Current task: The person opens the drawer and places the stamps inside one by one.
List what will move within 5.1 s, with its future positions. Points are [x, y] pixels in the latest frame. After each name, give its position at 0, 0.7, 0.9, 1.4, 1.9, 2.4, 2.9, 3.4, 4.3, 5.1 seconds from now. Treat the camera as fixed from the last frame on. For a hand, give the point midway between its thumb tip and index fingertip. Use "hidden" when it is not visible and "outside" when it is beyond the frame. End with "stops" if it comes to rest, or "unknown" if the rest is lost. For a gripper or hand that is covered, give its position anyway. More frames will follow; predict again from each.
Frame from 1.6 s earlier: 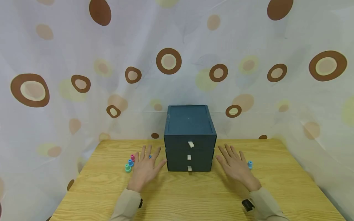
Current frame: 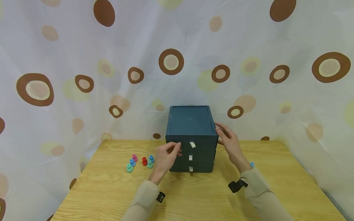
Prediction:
dark blue drawer with white tab: [192, 142] [192, 142] [192, 142] [192, 145] [192, 149] [193, 153] stops
left hand: [186, 144] [199, 144] [198, 144] [199, 149] [200, 156] [202, 165] [201, 168] [193, 170] [168, 167] [151, 153]

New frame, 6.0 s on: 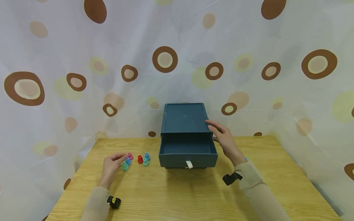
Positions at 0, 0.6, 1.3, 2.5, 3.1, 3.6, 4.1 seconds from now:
mint green stamp: [125, 166] [125, 166] [125, 166] [126, 154] [132, 148] [137, 143] [143, 139]
left hand: [133, 153] [133, 160] [133, 162] [134, 150] [140, 145] [144, 140] [151, 136]

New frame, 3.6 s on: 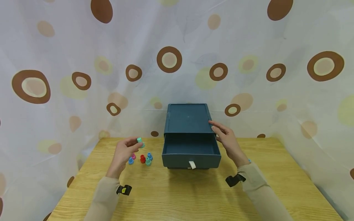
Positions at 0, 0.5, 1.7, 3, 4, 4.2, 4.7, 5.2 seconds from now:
mint green stamp: [141, 142] [147, 139] [171, 128] [181, 140] [182, 144] stops
left hand: [147, 140] [155, 136] [176, 126] [187, 138] [188, 141] [188, 142] [186, 138] [180, 128]

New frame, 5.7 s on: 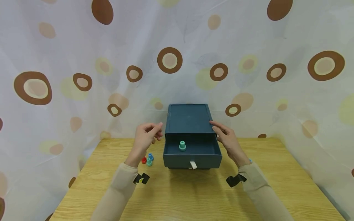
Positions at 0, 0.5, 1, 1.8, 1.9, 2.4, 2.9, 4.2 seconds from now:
left hand: [167, 127] [158, 134] [149, 137] [141, 144] [141, 145] [139, 151] [139, 154] [139, 156]

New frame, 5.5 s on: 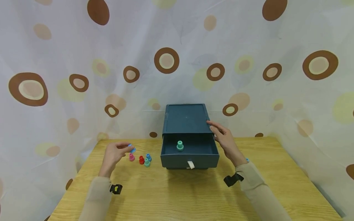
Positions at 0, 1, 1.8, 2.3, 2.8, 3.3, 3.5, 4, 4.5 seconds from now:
blue stamp: [132, 149] [153, 133] [173, 134] [184, 137] [188, 140] [189, 144] [189, 145] [189, 148] [189, 148]
left hand: [138, 144] [159, 130] [178, 130] [188, 134] [193, 137] [194, 142] [195, 142] [194, 141] [191, 135]

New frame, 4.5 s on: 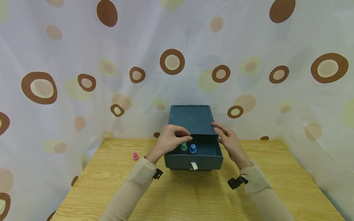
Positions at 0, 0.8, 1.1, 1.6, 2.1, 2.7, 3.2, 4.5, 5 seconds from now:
left hand: [195, 136] [175, 132] [168, 133] [159, 136] [153, 137] [146, 142] [142, 144] [143, 153] [142, 151]

